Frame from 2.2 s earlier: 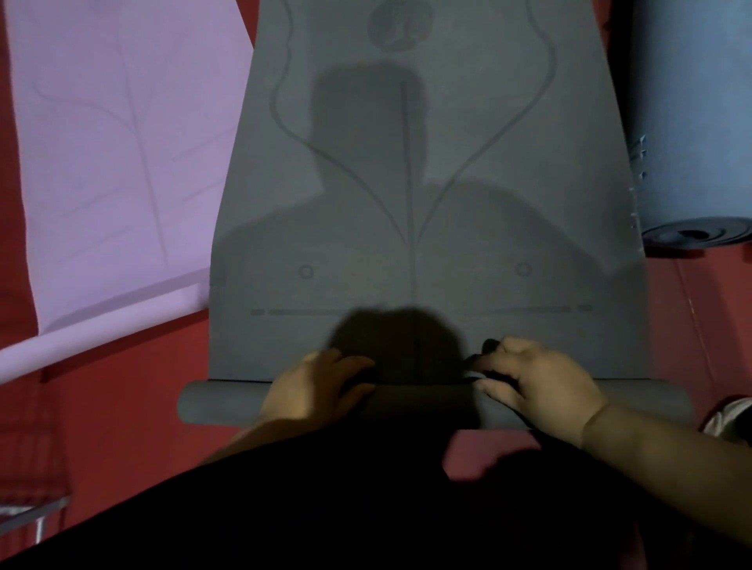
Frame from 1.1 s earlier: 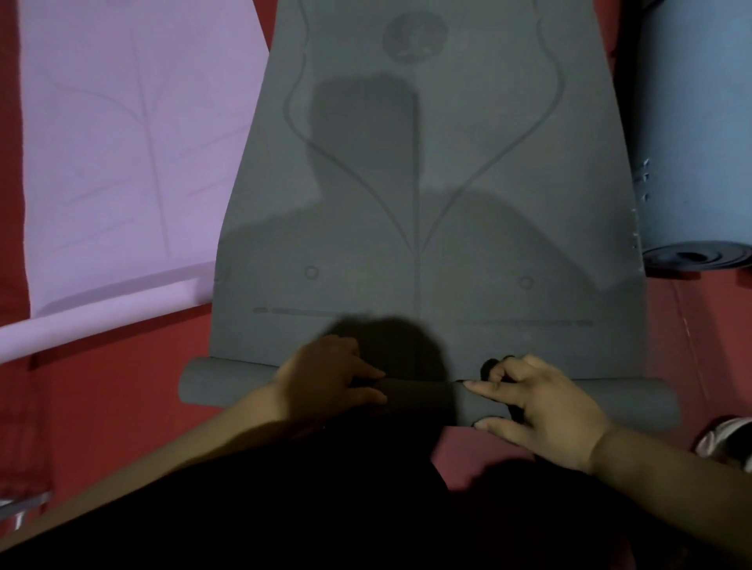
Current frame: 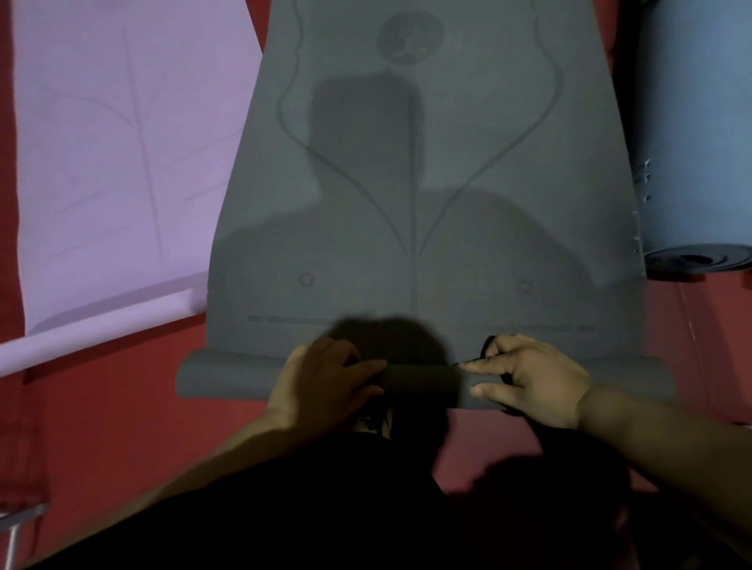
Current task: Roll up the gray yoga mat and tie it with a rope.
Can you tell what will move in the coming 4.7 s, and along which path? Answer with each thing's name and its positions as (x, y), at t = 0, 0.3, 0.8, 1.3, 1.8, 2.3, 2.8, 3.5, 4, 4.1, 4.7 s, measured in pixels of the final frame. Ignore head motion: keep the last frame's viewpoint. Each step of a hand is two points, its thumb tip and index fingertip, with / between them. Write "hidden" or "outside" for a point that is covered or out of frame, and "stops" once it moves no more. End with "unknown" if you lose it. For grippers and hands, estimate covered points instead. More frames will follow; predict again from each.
gray yoga mat: (428, 212) (428, 207) (426, 207) (423, 194) (421, 193) (421, 189) (417, 179) (414, 176) (409, 171) (409, 168) (411, 160)
left hand: (378, 388)/(377, 362) (377, 376)/(377, 352) (377, 383)/(374, 353) (377, 372)/(377, 340) (374, 374)/(381, 340) (374, 356)/(378, 328) (374, 346)/(385, 313) (366, 350)/(363, 308) (368, 325)/(365, 289) (365, 333)/(365, 289) (366, 327)/(367, 276)
right hand: (472, 387)/(458, 362) (482, 387)/(466, 360) (476, 391)/(461, 362) (480, 385)/(471, 354) (474, 375)/(463, 349) (480, 374)/(475, 343) (473, 352)/(464, 323) (467, 337)/(454, 297) (459, 342)/(450, 298) (459, 335)/(450, 288) (470, 336)/(472, 292)

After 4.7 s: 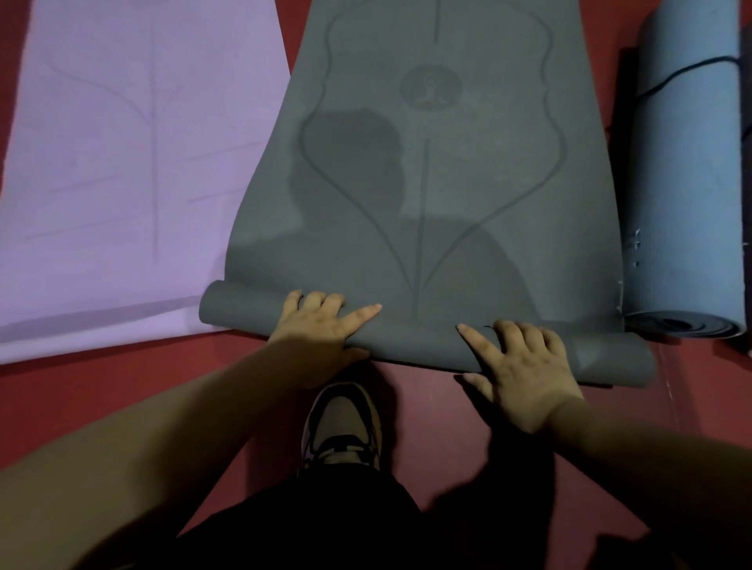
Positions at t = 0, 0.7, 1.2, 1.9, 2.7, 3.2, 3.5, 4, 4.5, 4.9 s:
gray yoga mat: (430, 197) (429, 183) (433, 179) (424, 246) (428, 235) (433, 230) (433, 227) (432, 217) (429, 215) (430, 201)
left hand: (365, 353)/(372, 302) (365, 329)/(376, 281) (355, 336)/(363, 285) (351, 417)/(363, 359) (343, 416)/(357, 359) (343, 396)/(364, 344) (343, 393)/(365, 347) (356, 377)/(365, 331) (349, 384)/(359, 331) (355, 367)/(371, 316)
right hand: (468, 374)/(472, 330) (476, 364)/(475, 320) (472, 340)/(465, 292) (481, 435)/(458, 378) (468, 419)/(456, 367) (479, 426)/(470, 370) (475, 412)/(467, 362) (478, 400)/(470, 345) (474, 393)/(466, 341) (474, 384)/(466, 330)

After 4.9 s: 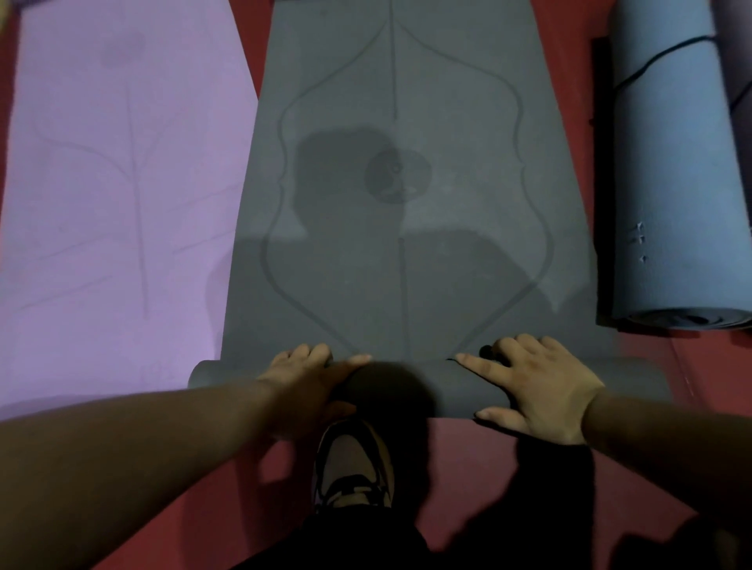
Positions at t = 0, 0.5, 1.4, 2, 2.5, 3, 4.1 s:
gray yoga mat: (411, 223) (410, 216) (404, 198) (408, 194) (407, 189) (398, 206) (401, 205)
left hand: (356, 402)/(367, 346) (354, 407)/(359, 347) (353, 389)/(355, 331) (358, 372)/(358, 316) (356, 358)/(359, 308) (337, 380)/(341, 323) (345, 365)/(338, 308)
right hand: (479, 407)/(465, 350) (480, 400)/(462, 343) (475, 383)/(461, 326) (473, 377)/(462, 323) (477, 371)/(476, 314) (459, 386)/(451, 329) (457, 362)/(444, 306)

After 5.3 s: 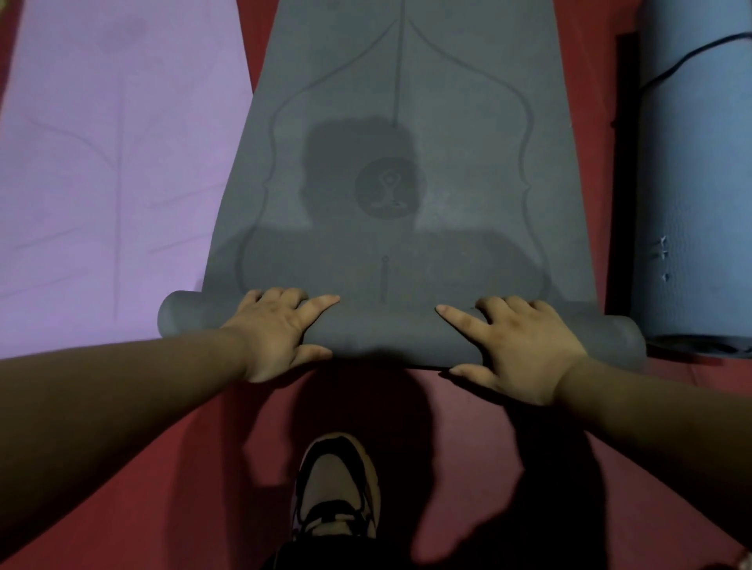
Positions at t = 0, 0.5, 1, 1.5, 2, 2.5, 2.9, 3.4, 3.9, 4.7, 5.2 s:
gray yoga mat: (404, 197) (404, 181) (405, 178) (396, 248) (397, 241) (396, 239) (398, 234) (397, 219) (396, 210) (397, 199) (398, 185)
left hand: (335, 349)/(334, 290) (335, 345)/(330, 280) (332, 333)/(332, 275) (318, 434)/(337, 363) (321, 414)/(332, 358) (327, 412)/(340, 350) (329, 413)/(330, 352) (329, 392)/(335, 333) (332, 399)/(336, 333) (336, 392)/(329, 318) (336, 357)/(337, 300)
right hand: (453, 367)/(444, 302) (452, 355)/(442, 289) (450, 345)/(436, 281) (459, 444)/(439, 370) (447, 437)/(435, 363) (446, 439)/(447, 370) (445, 418)/(441, 348) (446, 415)/(443, 353) (445, 396)/(435, 329) (443, 376)/(438, 312) (442, 368)/(440, 307)

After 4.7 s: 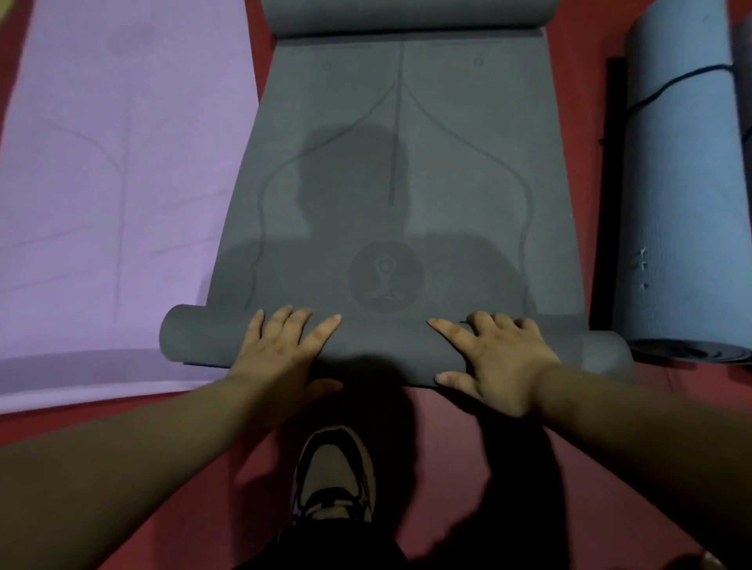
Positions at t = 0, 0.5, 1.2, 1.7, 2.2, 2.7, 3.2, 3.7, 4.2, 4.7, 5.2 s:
gray yoga mat: (399, 206) (401, 193) (399, 180) (399, 169) (403, 169) (397, 235) (401, 234) (402, 227) (403, 222) (404, 215) (403, 208)
left hand: (336, 386)/(331, 317) (338, 353)/(339, 299) (339, 351)/(337, 285) (346, 352)/(336, 275) (345, 339)/(343, 264) (325, 423)/(334, 351) (325, 414)/(342, 370) (328, 411)/(336, 347) (333, 387)/(344, 329) (340, 383)/(339, 317) (343, 362)/(342, 302)
right hand: (438, 373)/(435, 313) (437, 365)/(437, 308) (436, 363)/(437, 302) (439, 338)/(436, 278) (440, 341)/(434, 270) (448, 430)/(430, 350) (441, 438)/(431, 365) (441, 417)/(429, 343) (443, 415)/(435, 345) (443, 391)/(431, 321) (445, 387)/(434, 316)

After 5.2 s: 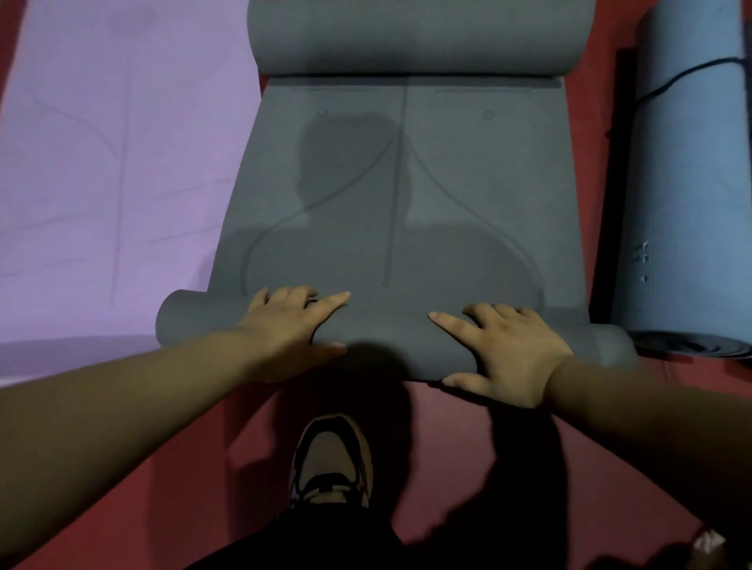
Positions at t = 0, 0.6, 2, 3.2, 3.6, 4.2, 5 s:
gray yoga mat: (405, 197) (408, 190) (410, 171) (400, 246) (399, 243) (399, 236) (400, 226)
left hand: (343, 350)/(342, 291) (345, 343)/(344, 286) (345, 337)/(344, 255) (324, 402)/(346, 343) (336, 416)/(344, 340) (338, 375)/(350, 314) (340, 354)/(345, 299)
right hand: (444, 377)/(434, 307) (439, 371)/(431, 297) (442, 341)/(431, 269) (426, 429)/(414, 345) (426, 422)/(415, 339) (427, 406)/(414, 330) (425, 386)/(417, 308)

